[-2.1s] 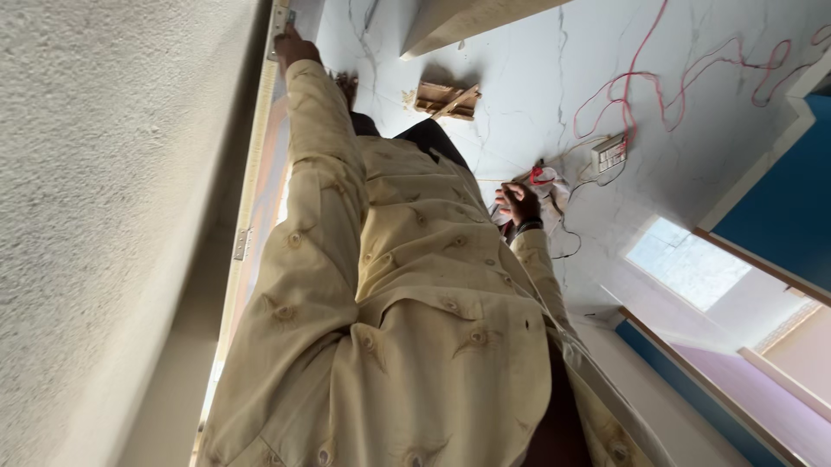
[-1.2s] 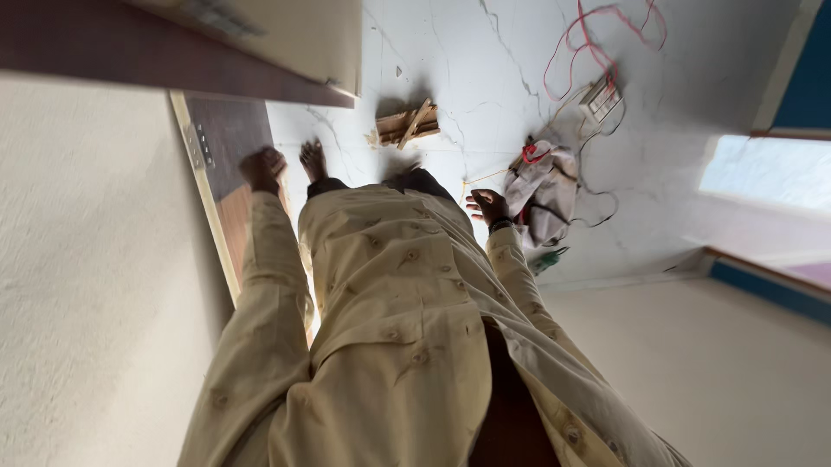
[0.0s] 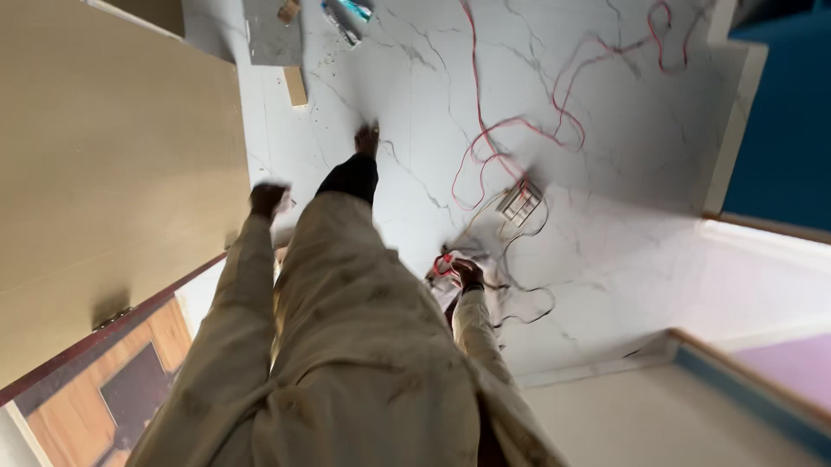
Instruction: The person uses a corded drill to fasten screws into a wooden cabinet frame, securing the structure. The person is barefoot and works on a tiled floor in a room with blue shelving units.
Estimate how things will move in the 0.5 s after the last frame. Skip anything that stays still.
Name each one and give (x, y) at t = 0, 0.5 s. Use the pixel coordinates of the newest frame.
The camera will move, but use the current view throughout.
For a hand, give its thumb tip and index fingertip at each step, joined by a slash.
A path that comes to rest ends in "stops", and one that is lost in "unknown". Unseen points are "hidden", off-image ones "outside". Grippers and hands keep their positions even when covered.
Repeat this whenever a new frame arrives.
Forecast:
left hand: (297, 173)/(300, 175) outside
right hand: (450, 241)/(449, 236) (491, 52)/(489, 58)

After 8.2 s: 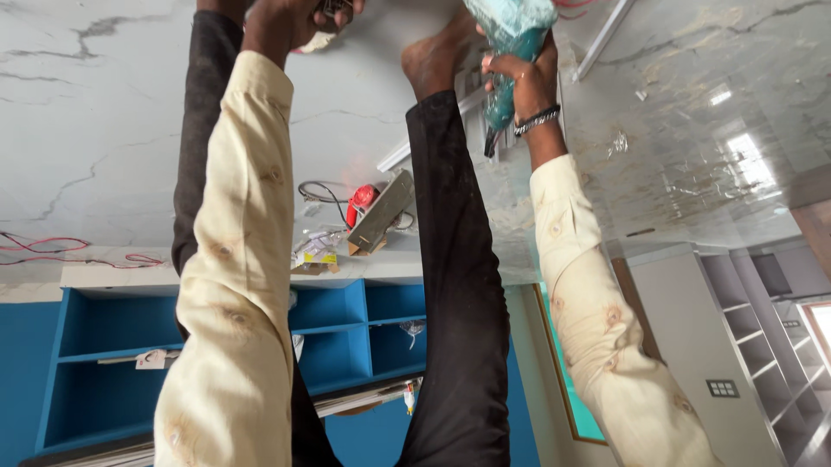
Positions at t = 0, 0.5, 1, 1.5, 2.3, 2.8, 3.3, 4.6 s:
teal corded drill: (512, 32) (511, 30) (535, 35) (696, 154) outside outside hidden hidden
bunch of metal screws: hidden hidden (348, 28) (299, 234) outside hidden hidden hidden
right hand: (492, 58)/(506, 16) (490, 49)/(501, 6) (514, 81)/(518, 44) (658, 207)/(682, 172) outside/(705, 459) (313, 447)/(356, 398) outside unknown

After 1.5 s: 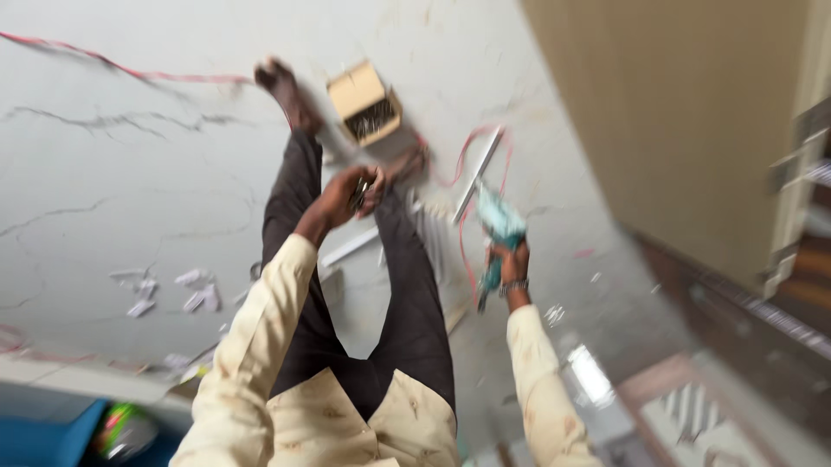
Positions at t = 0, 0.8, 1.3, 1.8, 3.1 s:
teal corded drill: (501, 223) (472, 199) (320, 375) hidden hidden
bunch of metal screws: (360, 192) outside hidden hidden hidden
left hand: (371, 169)/(371, 188) outside unknown
right hand: (492, 246)/(499, 233) (455, 228)/(481, 176) (314, 336)/(349, 304) outside unknown

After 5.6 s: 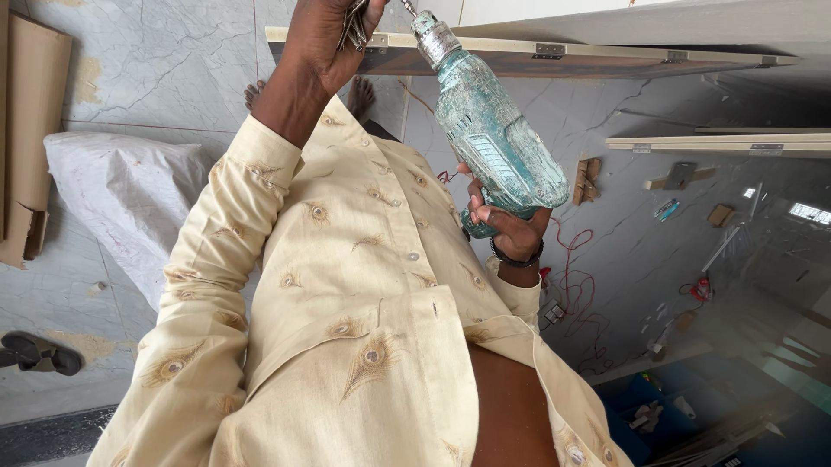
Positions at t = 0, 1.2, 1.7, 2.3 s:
teal corded drill: (496, 136) (530, 99) (477, 84) (435, 37)
bunch of metal screws: (355, 26) (406, 53) (410, 96) (411, 83)
left hand: outside (416, 20)/(411, 14) (404, 62)/(412, 54) (400, 63)/(403, 62)
right hand: (485, 208)/(499, 156) (530, 163)/(531, 115) (484, 125)/(476, 100) (444, 71)/(438, 49)

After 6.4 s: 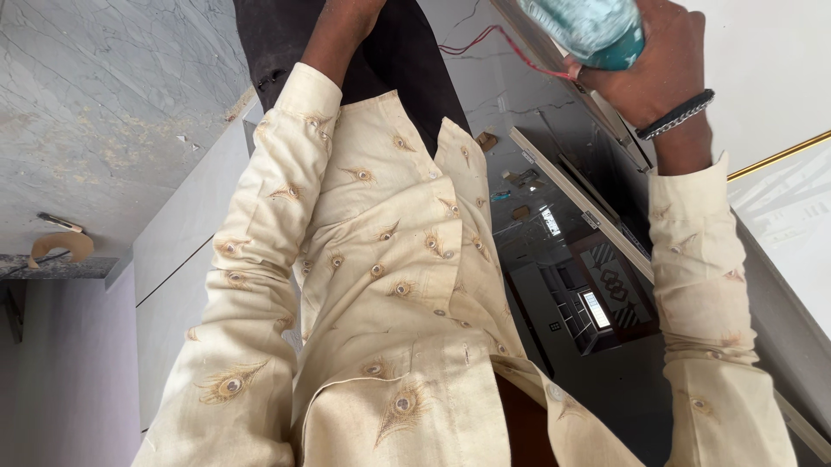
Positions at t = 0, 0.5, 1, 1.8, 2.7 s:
teal corded drill: (587, 26) (599, 66) (543, 98) (519, 73) (559, 74)
bunch of metal screws: hidden hidden outside (450, 66) (476, 72)
right hand: (567, 64)/(593, 13) (574, 130)/(583, 87) (513, 158)/(532, 116) (474, 92)/(509, 64) (505, 90)/(541, 59)

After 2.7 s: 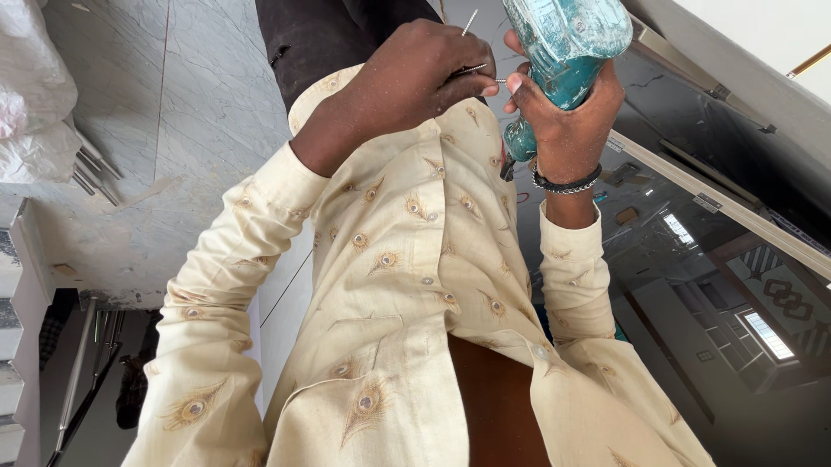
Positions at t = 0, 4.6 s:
teal corded drill: (566, 39) (528, 2)
left hand: (494, 89)/(483, 76) outside

